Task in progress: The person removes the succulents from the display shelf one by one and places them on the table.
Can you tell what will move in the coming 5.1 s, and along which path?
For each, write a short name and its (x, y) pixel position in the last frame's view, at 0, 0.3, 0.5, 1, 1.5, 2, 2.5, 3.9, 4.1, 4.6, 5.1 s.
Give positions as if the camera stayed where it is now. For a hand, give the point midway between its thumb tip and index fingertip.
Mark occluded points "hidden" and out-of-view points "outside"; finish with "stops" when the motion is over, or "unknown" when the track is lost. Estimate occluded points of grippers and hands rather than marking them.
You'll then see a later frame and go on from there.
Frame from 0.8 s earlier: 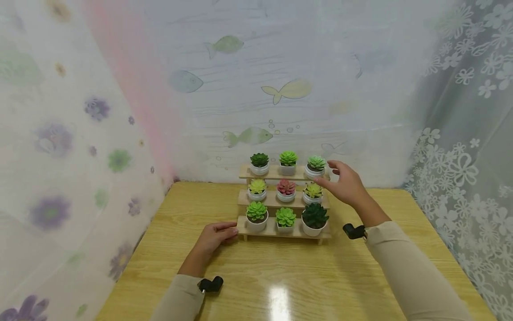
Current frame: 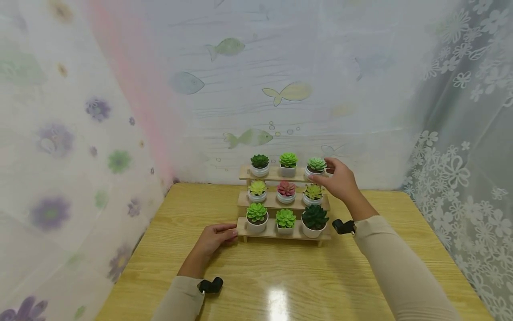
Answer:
pale mint-green succulent in round white pot: (316, 168) (317, 168) (316, 168) (317, 169) (318, 167) (315, 172) (306, 183) (258, 235) (251, 240) (241, 251) (239, 254)
right hand: (315, 166) (315, 166) (315, 167) (316, 168) (319, 166) (314, 171) (305, 182) (253, 236) (248, 242) (238, 253) (236, 254)

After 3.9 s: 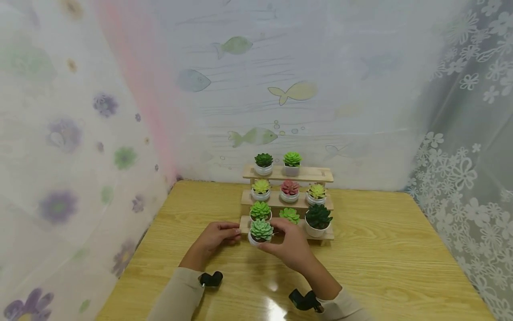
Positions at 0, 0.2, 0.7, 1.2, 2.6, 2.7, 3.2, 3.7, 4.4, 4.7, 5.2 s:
pale mint-green succulent in round white pot: (261, 234) (255, 238) (244, 249) (242, 252) stops
right hand: (257, 234) (251, 241) (241, 251) (240, 252) (240, 252) (239, 252) (246, 246) (253, 233) (271, 207) (276, 199) (287, 180)

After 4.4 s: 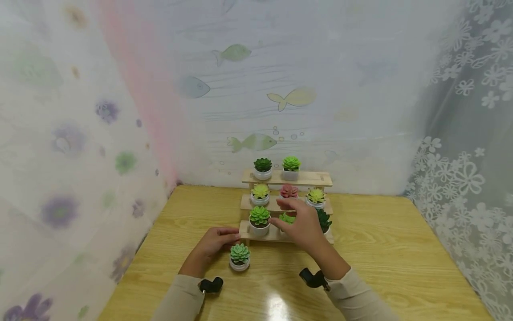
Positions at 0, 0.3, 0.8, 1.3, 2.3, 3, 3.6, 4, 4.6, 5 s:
right hand: (270, 211) (275, 203) (286, 184) (294, 175) (296, 162) (293, 161) (293, 159) (294, 161) (297, 160) (299, 164)

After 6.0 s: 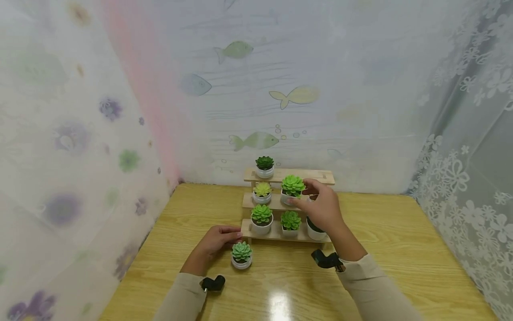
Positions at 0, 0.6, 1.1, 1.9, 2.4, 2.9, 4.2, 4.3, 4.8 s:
bright green succulent in square white pot: (293, 189) (282, 213) (277, 234) (268, 254) (267, 255) (266, 257) stops
right hand: (292, 189) (281, 214) (276, 234) (267, 254) (266, 256) (266, 258) (263, 259) (264, 258) (267, 244)

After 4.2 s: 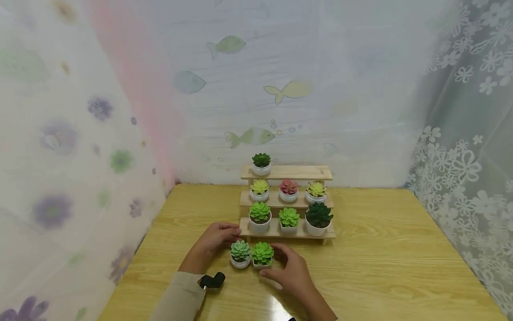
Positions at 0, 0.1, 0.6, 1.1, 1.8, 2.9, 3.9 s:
right hand: (262, 257) (263, 256) (266, 242) (271, 204) (265, 173) (262, 165) (262, 166)

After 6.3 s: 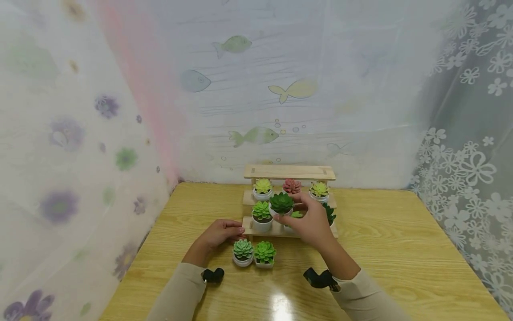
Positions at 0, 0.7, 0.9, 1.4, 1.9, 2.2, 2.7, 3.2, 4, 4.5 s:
small dark green succulent in round white pot: (281, 206) (293, 230) (294, 235) (295, 245) (292, 252) (289, 255) stops
right hand: (278, 207) (290, 230) (290, 235) (291, 245) (287, 253) (285, 257) (283, 258) (283, 258) (282, 258) (286, 254)

